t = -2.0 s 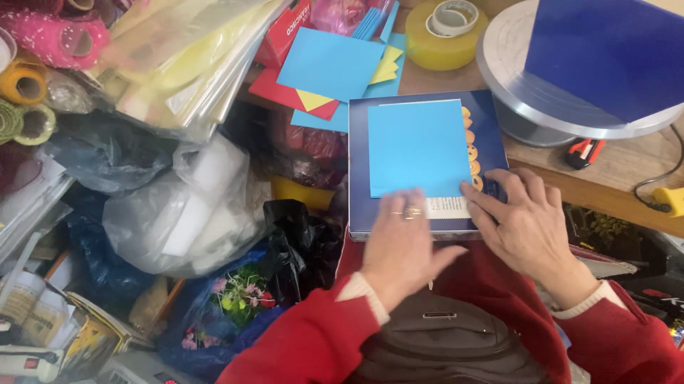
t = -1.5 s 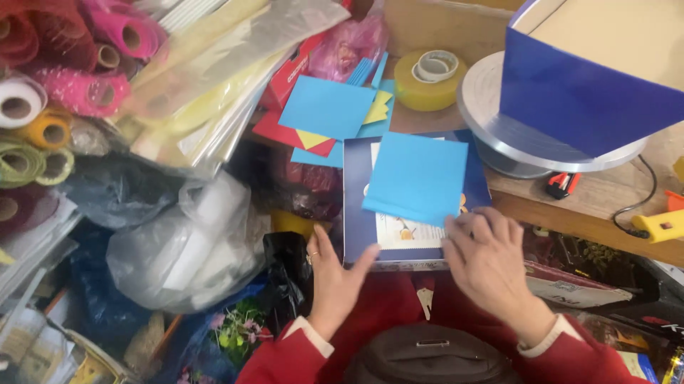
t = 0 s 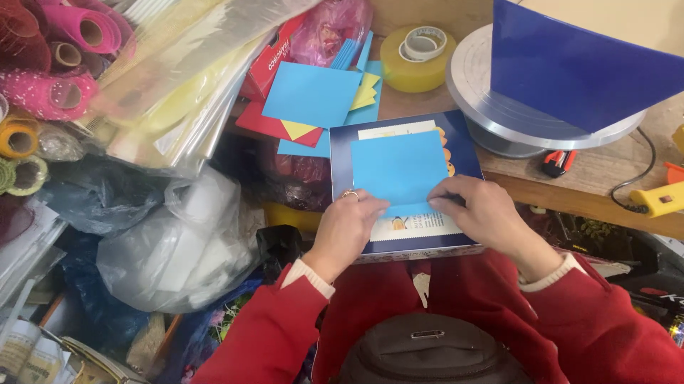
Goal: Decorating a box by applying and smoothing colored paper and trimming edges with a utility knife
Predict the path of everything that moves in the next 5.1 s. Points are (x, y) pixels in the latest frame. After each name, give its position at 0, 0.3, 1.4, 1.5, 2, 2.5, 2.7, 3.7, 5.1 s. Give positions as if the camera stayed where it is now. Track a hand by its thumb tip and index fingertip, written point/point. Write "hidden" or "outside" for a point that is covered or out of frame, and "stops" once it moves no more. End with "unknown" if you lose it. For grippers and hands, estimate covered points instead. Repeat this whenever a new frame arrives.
light blue pleated paper sheet: (400, 174) (400, 173) (404, 176) (404, 176) (402, 177) (401, 175) (367, 187) (406, 177) (398, 173)
left hand: (381, 210)/(389, 208) (384, 214)/(389, 209) (421, 247)/(398, 211) (422, 247)/(397, 209) (428, 260)/(384, 214) (386, 237)/(330, 209) (347, 220)/(327, 222) (386, 221)/(393, 207) (389, 216)/(391, 202)
right hand: (433, 203)/(431, 200) (436, 204)/(433, 200) (445, 222)/(442, 216) (458, 222)/(452, 213) (459, 223)/(453, 215) (441, 224)/(443, 214) (417, 243)/(403, 225) (448, 215)/(440, 207) (433, 204)/(430, 197)

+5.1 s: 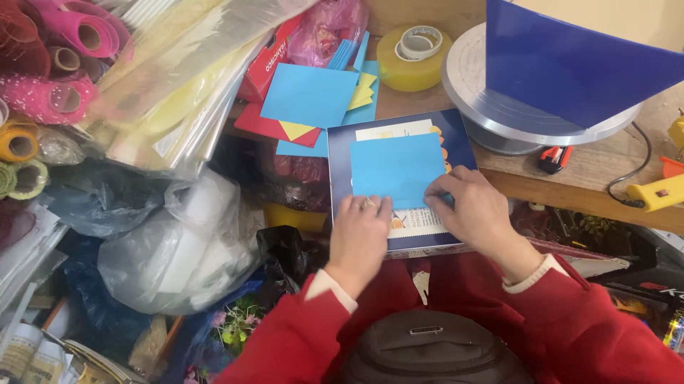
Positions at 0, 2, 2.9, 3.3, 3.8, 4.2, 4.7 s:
right hand: (434, 202)/(431, 195) (396, 232)/(388, 208) (439, 223)/(435, 214) (437, 206)/(435, 201) (436, 210)/(433, 205) (424, 220)/(422, 203) (430, 227)/(419, 210)

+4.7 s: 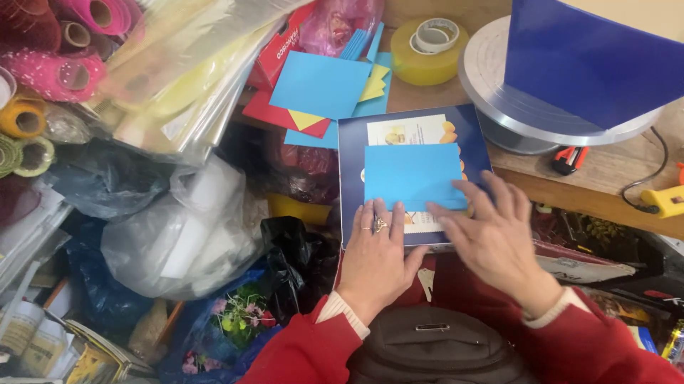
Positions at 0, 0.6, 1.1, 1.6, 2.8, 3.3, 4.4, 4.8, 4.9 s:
light blue pleated paper sheet: (415, 178) (416, 177) (407, 178) (365, 171) (396, 191) (392, 190) stops
left hand: (427, 246)/(398, 203) (457, 271)/(433, 204) (385, 252)/(335, 208) (377, 213)/(365, 163) (373, 240)/(378, 224) (361, 228)/(370, 212) (369, 215)/(380, 207) (407, 248)/(387, 208) (408, 252)/(387, 209)
right hand: (442, 223)/(431, 206) (467, 217)/(456, 205) (447, 232)/(441, 217) (419, 238)/(418, 207) (435, 225)/(435, 221) (428, 213)/(434, 209) (429, 205)/(428, 200) (421, 211)/(424, 200) (407, 230)/(404, 209)

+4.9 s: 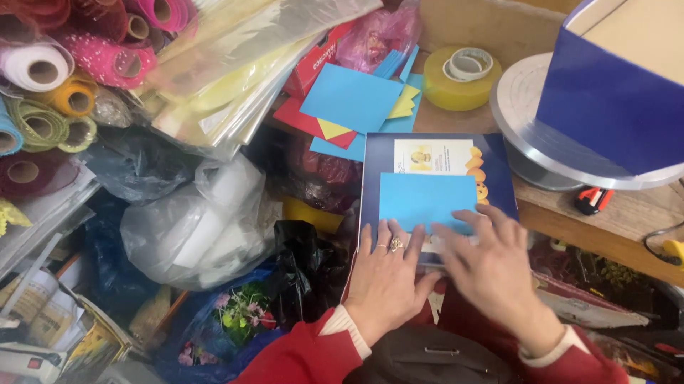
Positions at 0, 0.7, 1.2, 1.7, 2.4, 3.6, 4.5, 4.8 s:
light blue pleated paper sheet: (429, 204) (432, 207) (431, 206) (412, 210) (442, 208) stops
left hand: (438, 272)/(419, 227) (434, 276)/(420, 228) (421, 284)/(395, 221) (389, 250)/(348, 229) (427, 237)/(434, 209) (417, 218)/(423, 219) (457, 276)/(429, 220) (455, 272)/(430, 219)
right hand: (438, 250)/(438, 228) (488, 249)/(477, 232) (484, 248)/(476, 231) (453, 256)/(450, 242) (474, 247)/(469, 231) (475, 230)/(470, 226) (448, 247)/(441, 227) (495, 243)/(486, 226)

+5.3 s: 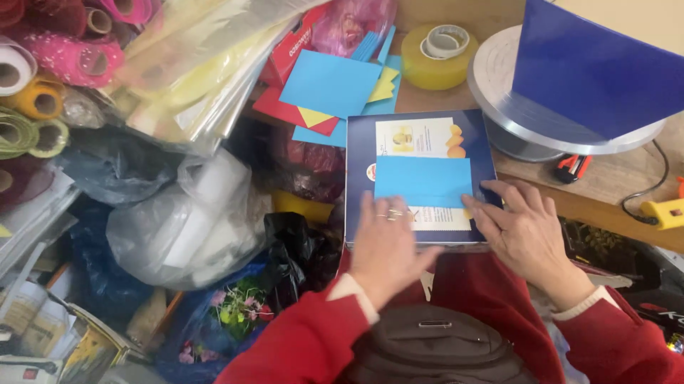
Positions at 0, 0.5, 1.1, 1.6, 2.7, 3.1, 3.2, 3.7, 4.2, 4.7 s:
light blue pleated paper sheet: (423, 182) (417, 180) (396, 159) (420, 188) (419, 182) (420, 178) (418, 179) (414, 173) stops
left hand: (446, 250)/(400, 208) (404, 226)/(334, 192) (391, 180)/(398, 159) (380, 217)/(364, 184) (407, 214)/(403, 189) (393, 202)/(402, 197) (397, 204)/(400, 201) (397, 193)/(403, 184) (392, 193)/(405, 184) (431, 226)/(415, 186)
right hand: (474, 218)/(465, 200) (447, 227)/(445, 212) (440, 208)/(445, 179) (461, 212)/(456, 204) (459, 207)/(453, 194) (440, 208)/(435, 196) (441, 208)/(435, 199) (440, 186)/(440, 185) (438, 189)/(438, 184) (442, 192)/(442, 183)

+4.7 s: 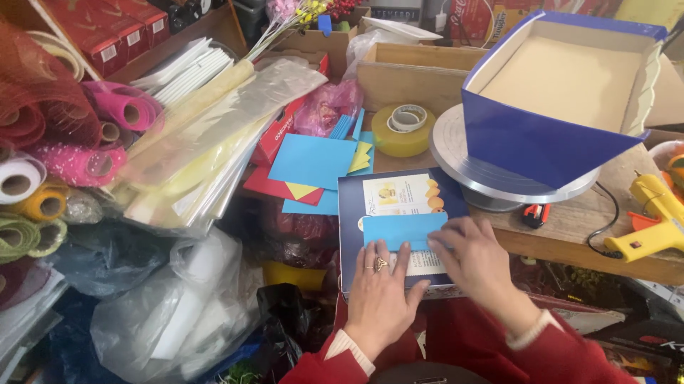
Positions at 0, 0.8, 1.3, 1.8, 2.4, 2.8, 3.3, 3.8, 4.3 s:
light blue pleated paper sheet: (405, 231) (407, 235) (406, 232) (420, 228) (370, 241) (402, 250) (404, 249) (405, 251) (402, 244)
left hand: (426, 280)/(405, 243) (430, 285)/(403, 246) (426, 289)/(402, 245) (389, 289)/(347, 248) (376, 253)/(378, 229) (409, 268)/(409, 236) (384, 275)/(391, 255) (386, 268)/(390, 268) (383, 253)/(389, 253)
right hand: (430, 246)/(429, 238) (448, 263)/(445, 246) (420, 267)/(419, 249) (445, 259)/(441, 241) (411, 280)/(400, 255) (447, 275)/(435, 265) (432, 271)/(427, 263) (431, 266)/(429, 264) (433, 252)/(430, 248)

